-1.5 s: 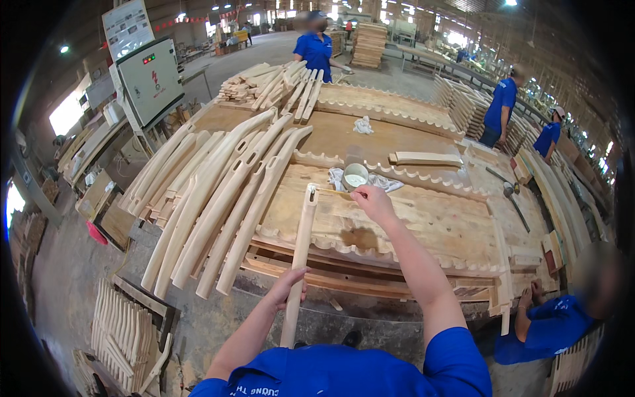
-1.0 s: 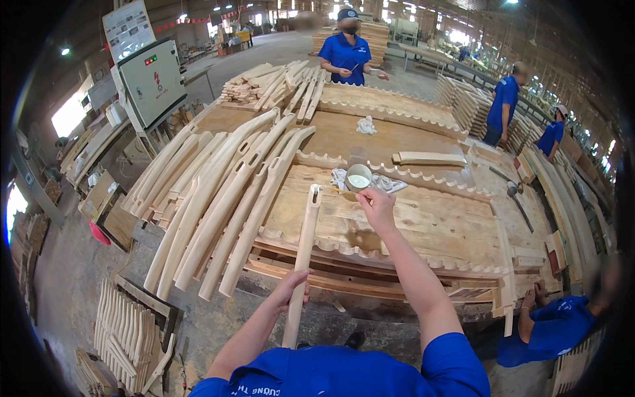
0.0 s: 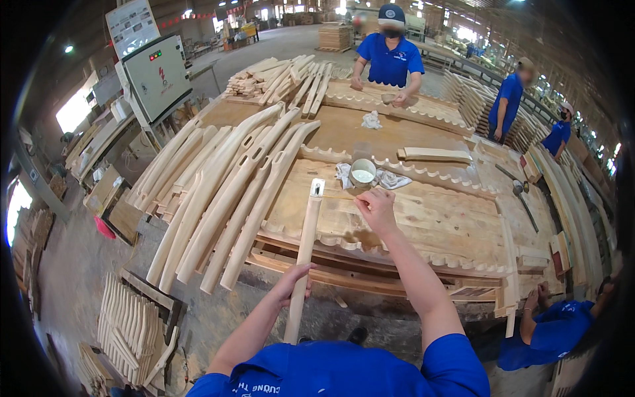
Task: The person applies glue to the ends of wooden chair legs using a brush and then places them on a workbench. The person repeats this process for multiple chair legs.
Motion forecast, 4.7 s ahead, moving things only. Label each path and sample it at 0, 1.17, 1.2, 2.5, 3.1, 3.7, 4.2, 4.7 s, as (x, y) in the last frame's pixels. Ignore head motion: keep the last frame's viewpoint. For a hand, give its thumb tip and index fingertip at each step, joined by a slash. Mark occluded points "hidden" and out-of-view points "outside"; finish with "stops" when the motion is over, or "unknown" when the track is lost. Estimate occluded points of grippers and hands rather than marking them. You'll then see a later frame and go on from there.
wooden chair leg with slot: (306, 255) (307, 255) (306, 255) (311, 259) (313, 260) (310, 255) (325, 261) (495, 232)
thin glue brush: (344, 198) (348, 202) (347, 204) (344, 184) hidden hidden (419, 184) (492, 368)
left hand: (308, 264)/(316, 267) (312, 264)/(317, 267) (311, 264)/(316, 267) (316, 264)/(317, 265) (312, 260)/(310, 258) (315, 259)/(313, 254) (334, 270)/(326, 252) (497, 224)/(492, 224)
right hand: (357, 201)/(362, 202) (363, 206)/(366, 206) (362, 208)/(365, 208) (352, 179)/(353, 178) (327, 177)/(329, 173) (335, 167)/(339, 162) (440, 198)/(440, 205) (481, 382)/(477, 384)

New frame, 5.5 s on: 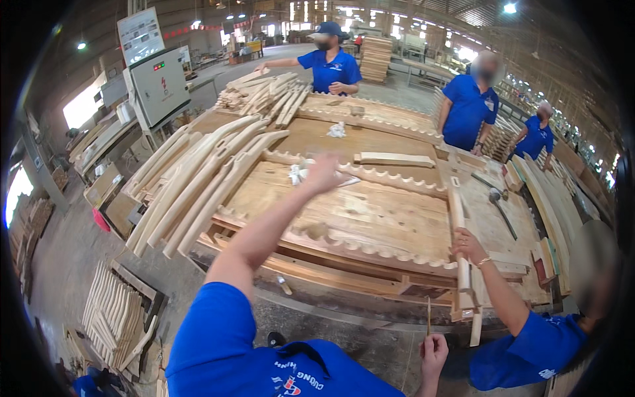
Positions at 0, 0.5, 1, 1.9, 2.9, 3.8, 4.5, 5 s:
thin glue brush: (430, 320) (352, 256) (337, 230) (337, 160) (330, 174) (323, 171) (313, 172) (309, 173)
wooden chair leg with slot: (192, 172) (192, 172) (183, 173) (163, 144) (271, 210) (265, 222) stops
left hand: (352, 183)/(348, 162) (191, 191)/(181, 182) (194, 195)/(186, 183) (159, 166)/(154, 164) (272, 275)/(271, 270) (264, 273)/(266, 263) stops
right hand: (429, 340)/(427, 343) (359, 271)/(357, 273) (345, 244)/(345, 245) (344, 171)/(347, 171) (340, 179)/(344, 179) (333, 175)/(334, 177) (320, 175)/(324, 177) (318, 175)/(322, 176)

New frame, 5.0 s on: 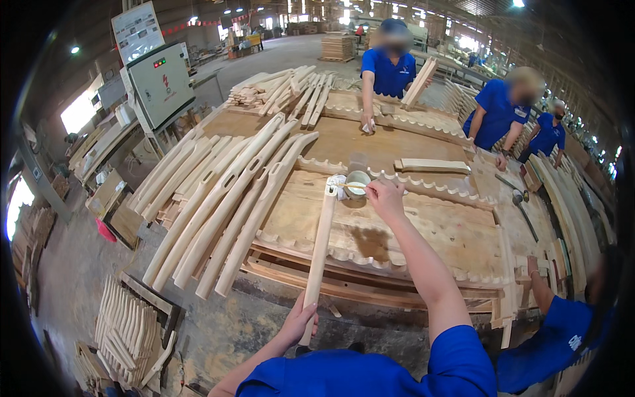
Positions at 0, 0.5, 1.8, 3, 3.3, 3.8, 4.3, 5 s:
thin glue brush: (355, 186) (356, 183) (354, 199) (358, 189) (354, 179) (337, 181) (339, 176) (395, 169)
wooden chair leg with slot: (319, 253) (320, 254) (320, 257) (321, 254) (322, 255) (324, 258) (328, 256) (347, 248)
left hand: (315, 305)/(313, 291) (316, 306)/(313, 291) (317, 304)/(313, 289) (317, 305)/(314, 288) (318, 305)/(315, 288) (326, 304)/(315, 283) (327, 303)/(316, 282) (340, 312)/(332, 280)
right hand: (366, 188)/(370, 189) (367, 187)/(371, 188) (367, 201)/(370, 202) (367, 192)/(371, 194) (369, 177)/(371, 176) (341, 168)/(344, 170) (344, 163)/(347, 164) (408, 190)/(405, 197)

